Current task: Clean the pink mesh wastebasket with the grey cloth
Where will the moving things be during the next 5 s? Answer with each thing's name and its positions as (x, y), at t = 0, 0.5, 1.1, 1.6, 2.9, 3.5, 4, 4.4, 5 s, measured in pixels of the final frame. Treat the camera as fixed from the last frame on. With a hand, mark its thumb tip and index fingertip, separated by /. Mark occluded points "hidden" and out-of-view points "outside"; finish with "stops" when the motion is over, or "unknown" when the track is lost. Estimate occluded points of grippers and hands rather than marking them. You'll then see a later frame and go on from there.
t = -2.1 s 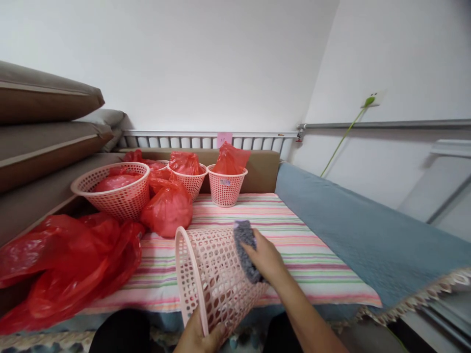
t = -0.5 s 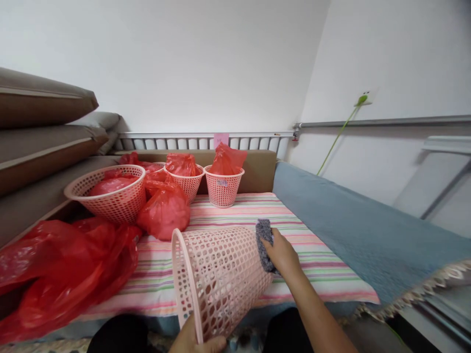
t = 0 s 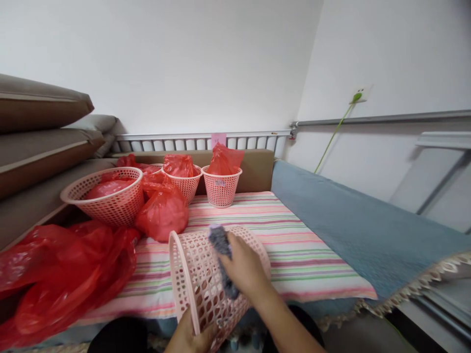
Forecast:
grey cloth: (222, 258) (249, 244) (218, 264) (252, 247) (203, 279) (259, 246) (204, 273) (256, 236) (203, 270)
left hand: (219, 321)/(220, 291) (221, 333)/(225, 294) (226, 330)/(231, 305) (225, 346)/(226, 304) (228, 326)/(230, 299) (224, 331)/(224, 284) (226, 322)/(229, 292) outside/(229, 305) (226, 334)/(228, 299)
right hand: (225, 252)/(223, 239) (248, 238)/(250, 232) (217, 257)/(217, 242) (249, 240)/(251, 233) (201, 271)/(200, 252) (257, 239)/(259, 232) (202, 267)/(201, 249) (254, 229)/(258, 226) (202, 261)/(203, 249)

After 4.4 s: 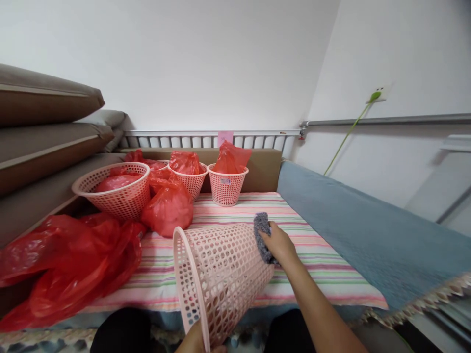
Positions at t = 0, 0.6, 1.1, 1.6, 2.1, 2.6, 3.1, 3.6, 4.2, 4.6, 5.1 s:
grey cloth: (262, 237) (208, 268) (253, 243) (243, 249) (227, 252) (261, 244) (205, 266) (266, 241) (199, 267) (254, 247) (251, 248)
left hand: (228, 352)/(233, 304) (230, 333)/(232, 299) outside/(233, 301) (227, 328)/(228, 286) (223, 339)/(227, 292) (228, 329)/(228, 282) (231, 334)/(233, 300) (229, 348)/(229, 287) (230, 346)/(235, 316) (232, 350)/(234, 295) (234, 334)/(232, 283)
right hand: (260, 230)/(264, 227) (208, 259)/(208, 246) (251, 236)/(252, 228) (241, 241)/(243, 232) (225, 243)/(226, 233) (258, 236)/(261, 228) (201, 259)/(202, 246) (264, 232)/(269, 229) (195, 262)/(197, 248) (251, 241)/(253, 233) (248, 241)/(251, 231)

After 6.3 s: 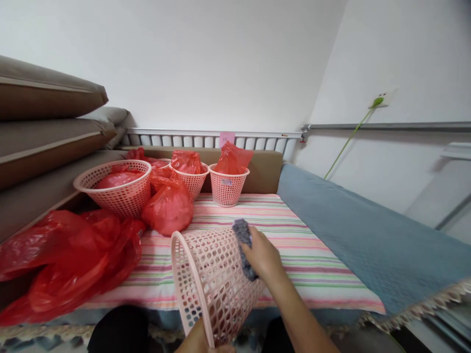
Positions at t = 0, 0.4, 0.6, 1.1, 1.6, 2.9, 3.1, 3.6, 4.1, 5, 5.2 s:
grey cloth: (244, 247) (211, 266) (244, 248) (240, 250) (214, 263) (213, 263) (245, 241) (221, 255) (226, 252) (204, 270) (234, 245)
left hand: outside/(237, 296) (235, 348)/(240, 305) (238, 348)/(238, 289) (233, 324)/(230, 278) (233, 338)/(234, 294) (238, 343)/(237, 296) (236, 352)/(233, 286) (235, 346)/(234, 295) outside/(238, 294) (233, 341)/(235, 306) (238, 352)/(239, 298)
right hand: (243, 241)/(246, 229) (208, 259)/(209, 244) (243, 240)/(245, 229) (240, 242)/(243, 230) (212, 255)/(214, 242) (215, 256)/(216, 240) (243, 236)/(246, 227) (222, 251)/(223, 238) (226, 244)/(227, 234) (206, 265)/(205, 247) (234, 238)/(236, 227)

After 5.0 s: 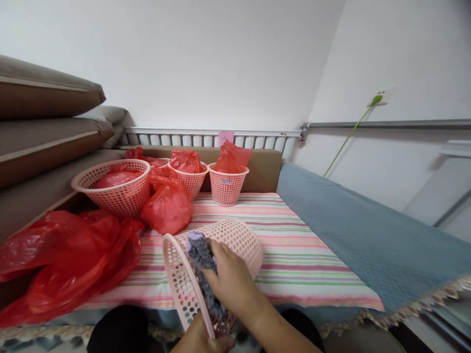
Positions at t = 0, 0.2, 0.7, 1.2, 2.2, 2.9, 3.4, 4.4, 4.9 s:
grey cloth: (203, 270) (233, 244) (221, 251) (211, 259) (199, 272) (232, 243) (210, 259) (211, 259) (248, 235)
left hand: (232, 340)/(234, 305) (237, 351)/(238, 297) (232, 336)/(230, 286) (233, 344)/(235, 299) (237, 350)/(239, 311) (235, 347)/(235, 294) (236, 341)/(237, 300) (235, 341)/(235, 298) (232, 328)/(225, 275)
right hand: (204, 265)/(204, 247) (233, 238)/(235, 227) (222, 247)/(223, 234) (211, 253)/(212, 239) (199, 267)/(200, 252) (231, 238)/(232, 229) (210, 254)/(211, 240) (213, 252)/(212, 238) (249, 229)/(252, 224)

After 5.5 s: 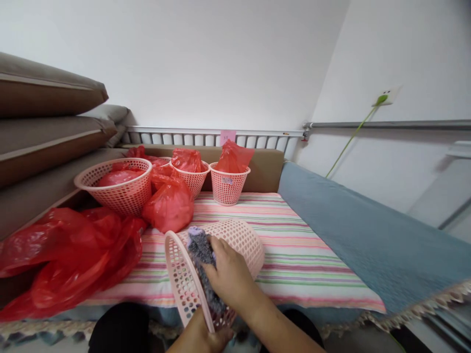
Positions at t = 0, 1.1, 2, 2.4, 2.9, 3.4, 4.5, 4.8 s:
grey cloth: (204, 267) (215, 257) (195, 270) (251, 239) (238, 245) (231, 249) (219, 255) (257, 235)
right hand: (207, 259)/(205, 244) (217, 252)/(217, 236) (201, 267)/(199, 248) (249, 234)/(252, 226) (239, 241)/(240, 229) (234, 242)/(234, 230) (223, 251)/(220, 236) (256, 229)/(259, 223)

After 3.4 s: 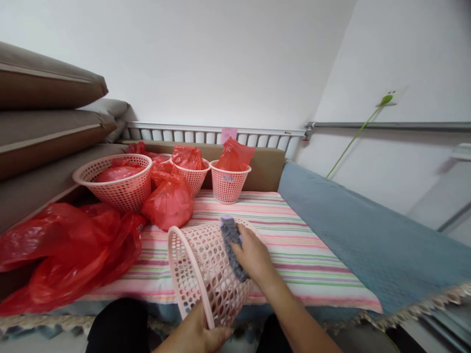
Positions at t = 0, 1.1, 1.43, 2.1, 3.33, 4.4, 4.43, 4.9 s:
grey cloth: (232, 247) (220, 253) (258, 234) (204, 271) (229, 245) (212, 259) (217, 256) (256, 234)
left hand: (236, 332)/(236, 279) (241, 318)/(237, 277) (240, 328)/(237, 276) unknown
right hand: (235, 240)/(235, 229) (224, 249)/(222, 234) (258, 228)/(260, 222) (208, 266)/(204, 247) (228, 238)/(230, 227) (212, 252)/(212, 237) (217, 248)/(218, 234) (255, 229)/(259, 223)

